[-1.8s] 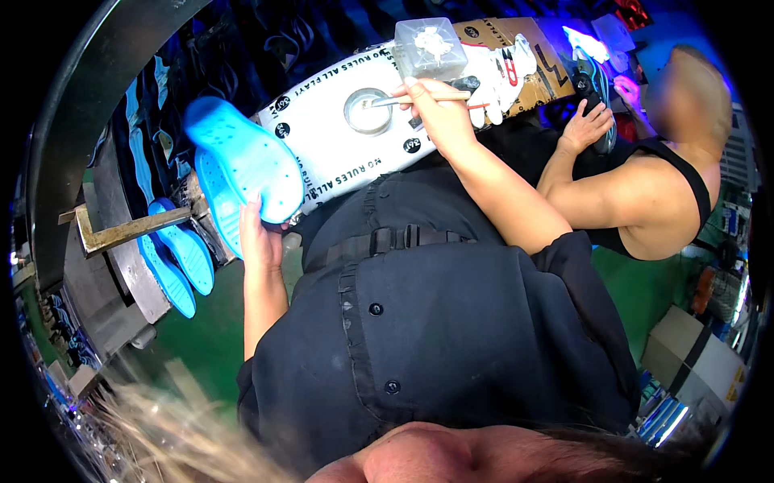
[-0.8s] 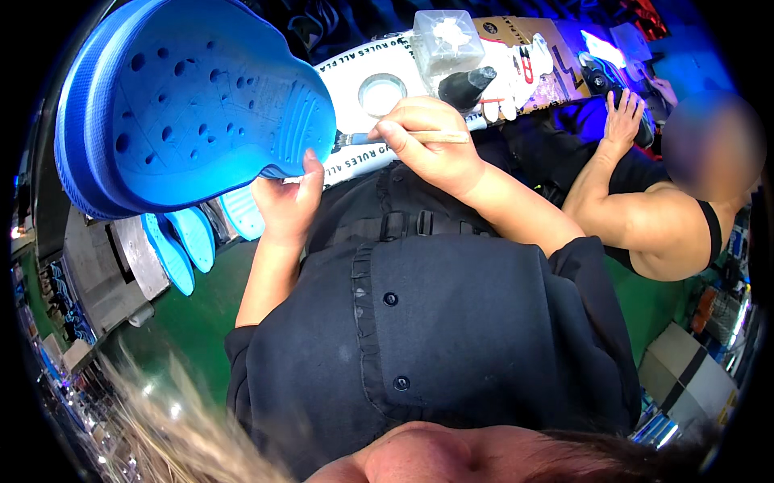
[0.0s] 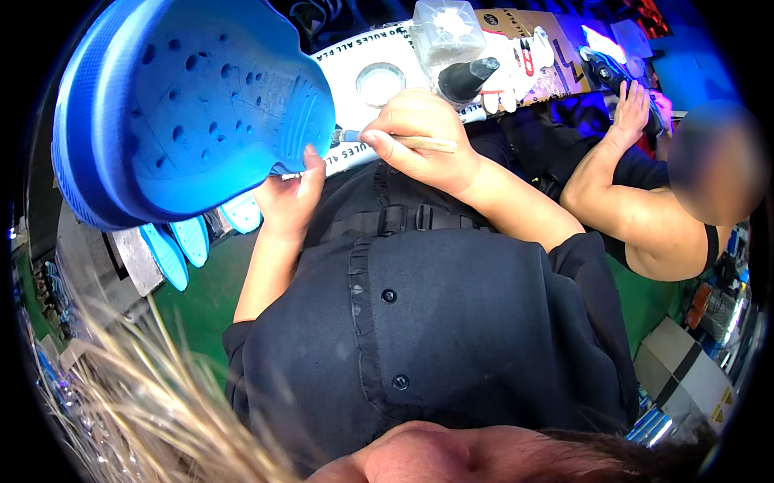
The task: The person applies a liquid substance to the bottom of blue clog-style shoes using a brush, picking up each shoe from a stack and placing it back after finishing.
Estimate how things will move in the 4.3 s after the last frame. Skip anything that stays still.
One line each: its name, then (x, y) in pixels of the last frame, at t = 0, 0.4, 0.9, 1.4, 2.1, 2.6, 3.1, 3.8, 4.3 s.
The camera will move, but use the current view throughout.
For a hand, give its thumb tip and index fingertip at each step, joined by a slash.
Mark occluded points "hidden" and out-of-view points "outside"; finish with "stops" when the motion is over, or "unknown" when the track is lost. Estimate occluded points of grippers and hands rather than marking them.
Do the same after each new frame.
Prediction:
wooden-handled brush: (394, 140) (389, 146) (405, 144) (487, 101) (477, 107) (473, 106) (465, 103) (437, 110) (431, 108)
blue clog sole: (200, 109) (195, 131) (232, 158) (220, 91) (280, 114) outside hidden hidden hidden
blue clog sole: (241, 214) (241, 214) (241, 214) (241, 214) (241, 214) (241, 214) (241, 214) (216, 144) (180, 146)
left hand: (311, 149)/(295, 131) (314, 150)/(295, 130) (310, 155)/(297, 139) (299, 161)/(270, 134) (283, 151)/(297, 146) outside (285, 61)/(283, 33) (221, 177)/(232, 179) (263, 173)/(243, 160)
right hand: (372, 139)/(378, 136) (368, 144)/(376, 143) (368, 139)/(377, 135) (483, 83)/(459, 84) (477, 87)/(456, 91) (480, 83)/(456, 98) (471, 83)/(449, 96) (436, 91)/(418, 108) (422, 87)/(406, 106)

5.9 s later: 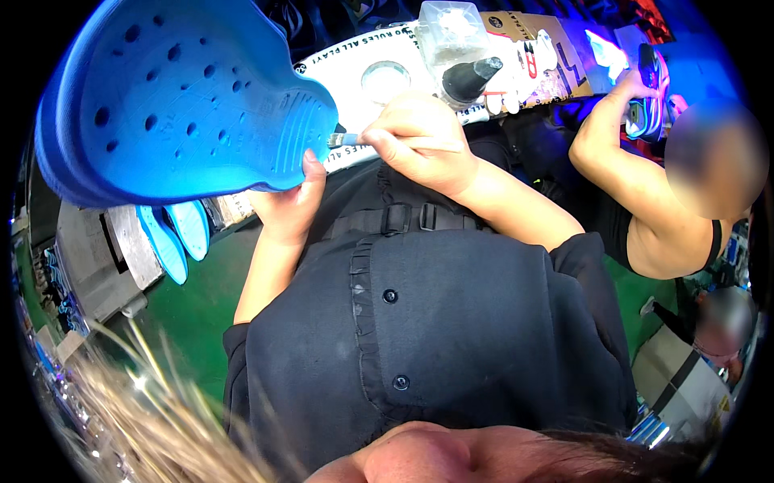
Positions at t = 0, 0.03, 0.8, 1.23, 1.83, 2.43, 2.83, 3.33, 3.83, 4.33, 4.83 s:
wooden-handled brush: (395, 141) (394, 144) (447, 122) (462, 114) (446, 117) (449, 117) (430, 110) (431, 112) (426, 110) (443, 116) (440, 107)
blue clog sole: (187, 106) (185, 108) (159, 99) hidden hidden hidden hidden hidden hidden hidden hidden
blue clog sole: (190, 227) (190, 227) (190, 227) (190, 227) (190, 227) (190, 227) (190, 227) (133, 257) (162, 268) (224, 167) (182, 139)
blue clog sole: (162, 244) (162, 244) (162, 244) (162, 244) (162, 244) (162, 244) (162, 244) (148, 206) (215, 221) (264, 145) (246, 93)
left hand: (311, 153)/(284, 132) (311, 153)/(286, 132) (295, 145)/(270, 122) outside unknown
right hand: (373, 136)/(381, 138) (372, 137)/(379, 140) (424, 104)/(414, 109) (455, 93)/(438, 109) (443, 101)/(427, 115) (443, 100)/(430, 115) (427, 90)/(416, 107) (424, 93)/(410, 111) (419, 90)/(406, 109) (443, 94)/(429, 110) (432, 86)/(415, 104)

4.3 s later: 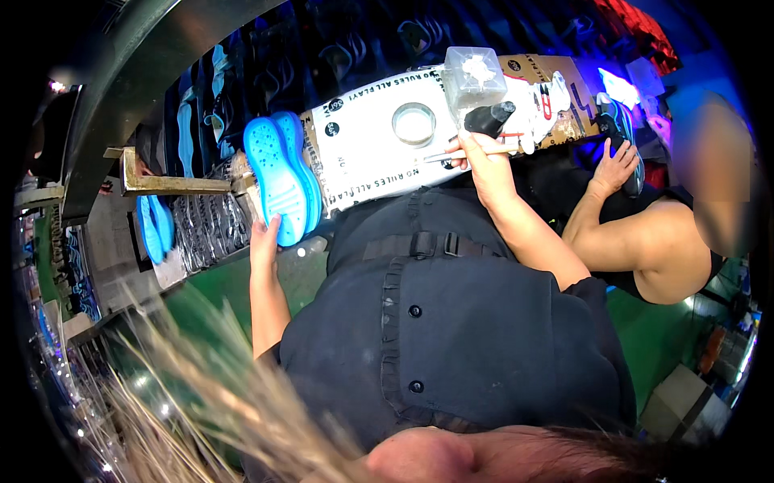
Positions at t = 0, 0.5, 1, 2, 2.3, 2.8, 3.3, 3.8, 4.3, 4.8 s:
wooden-handled brush: (463, 153) (459, 145) (426, 177) (431, 179) (424, 183) (428, 184) (479, 154) (484, 156) (476, 137) (433, 124)
blue clog sole: (273, 179) (250, 145) (271, 105) (248, 122) (233, 147) (233, 138) (231, 55) hidden hidden hidden
blue clog sole: (302, 169) (293, 119) (293, 119) (293, 119) (293, 119) (293, 119) (293, 119) (293, 119) (292, 170) (295, 162)
left hand: (280, 217)/(281, 214) (311, 191)/(294, 174) (340, 173)/(317, 153) (346, 178)/(330, 160) (344, 175)/(332, 159) (341, 173)/(323, 154) (308, 160)/(286, 111) outside (297, 212)/(269, 189) (295, 207)/(295, 200)
right hand: (464, 134)/(451, 148) (453, 127)/(439, 142) (407, 170)/(409, 172) (412, 176)/(416, 177) (408, 175)/(409, 178) (411, 177)/(411, 179) (474, 136)/(458, 147) (479, 137)/(462, 152) (466, 123)/(455, 130) (423, 124)/(424, 124)

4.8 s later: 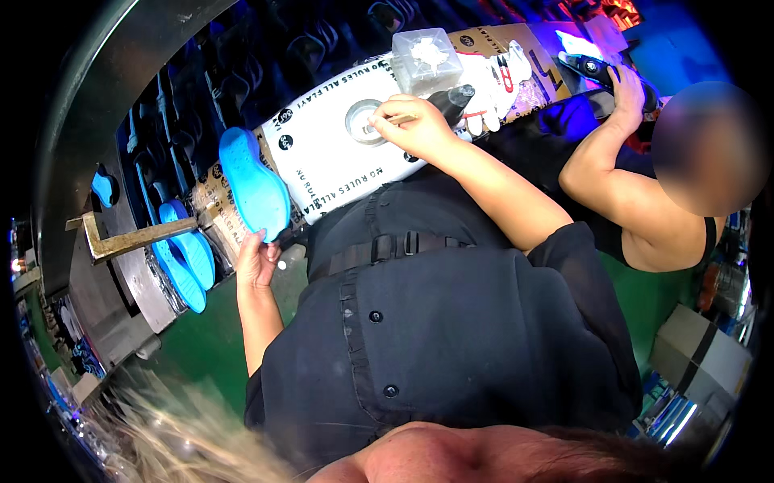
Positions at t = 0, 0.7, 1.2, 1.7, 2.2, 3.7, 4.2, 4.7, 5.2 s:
wooden-handled brush: (389, 121) (426, 108) (392, 175) (388, 183) (380, 188) (433, 146) (425, 137) (426, 141) (405, 142)
blue clog sole: (254, 185) (219, 171) (195, 147) (192, 159) (192, 160) hidden hidden hidden hidden
blue clog sole: (191, 248) (191, 248) (191, 248) (191, 248) (191, 248) (191, 248) (191, 248) (174, 250) (142, 289)
left hand: (263, 231)/(262, 223) (271, 204)/(259, 192) (293, 196)/(269, 179) (299, 207)/(286, 192) (301, 205)/(288, 192) unknown
right hand: (379, 122)/(380, 122) (420, 91)/(404, 102) (375, 166)/(373, 173) (370, 176)/(368, 182) (357, 187)/(363, 186) (431, 125)/(417, 143) (415, 119)/(400, 139) (425, 119)/(413, 135) (403, 120)/(394, 139)

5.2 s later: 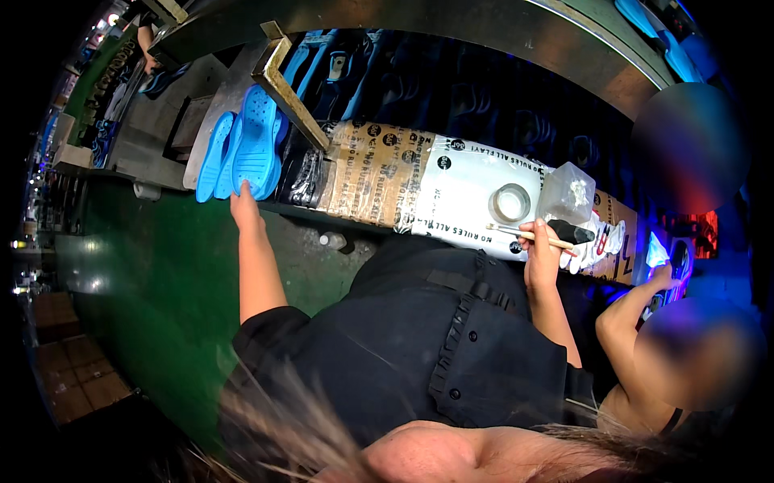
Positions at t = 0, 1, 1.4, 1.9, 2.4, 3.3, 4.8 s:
wooden-handled brush: (530, 235) (537, 243) (545, 245) (529, 248) (522, 251) (522, 256) (545, 250)
blue clog sole: (255, 141) (410, 185) (457, 166) (485, 138) (477, 134) (434, 153) (648, 25)
blue clog sole: (271, 173) (392, 194) (425, 195) stops
left hand: (249, 179)/(245, 176) (355, 215)/(354, 208) (389, 187)/(385, 174) (456, 209)/(448, 182) (456, 213)/(453, 190) (466, 213)/(463, 190) (431, 181)/(427, 146)
right hand: (540, 221)/(524, 227) (541, 229)/(525, 234) (550, 231)/(534, 234) (523, 234)/(516, 237) (517, 240)/(511, 241) (516, 243)/(513, 245) (549, 236)/(532, 239)

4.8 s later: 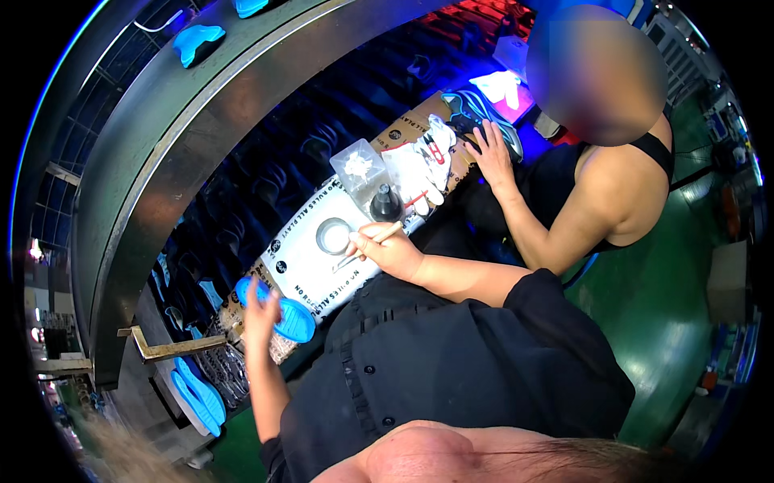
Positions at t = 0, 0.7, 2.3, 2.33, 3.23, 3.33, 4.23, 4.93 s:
wooden-handled brush: (368, 246) (362, 252) (331, 293) (331, 294) (337, 293) (342, 291) (365, 254) (361, 250)
blue clog sole: (278, 310) (244, 304) (229, 283) (228, 284) (212, 299) (211, 298) (162, 209) hidden
left hand: (274, 299)/(253, 281) (268, 329)/(266, 325) (291, 311)/(271, 304) (291, 311)/(271, 303) (288, 309)/(267, 303) (288, 309)/(267, 303) (173, 252)/(175, 221) (223, 393)/(222, 397)
right hand: (353, 239)/(352, 253) (351, 240)/(348, 256) (317, 295)/(324, 295) (317, 297)/(324, 296) (321, 297)/(326, 296) (325, 295)/(327, 294) (351, 244)/(352, 257) (347, 239)/(350, 254)

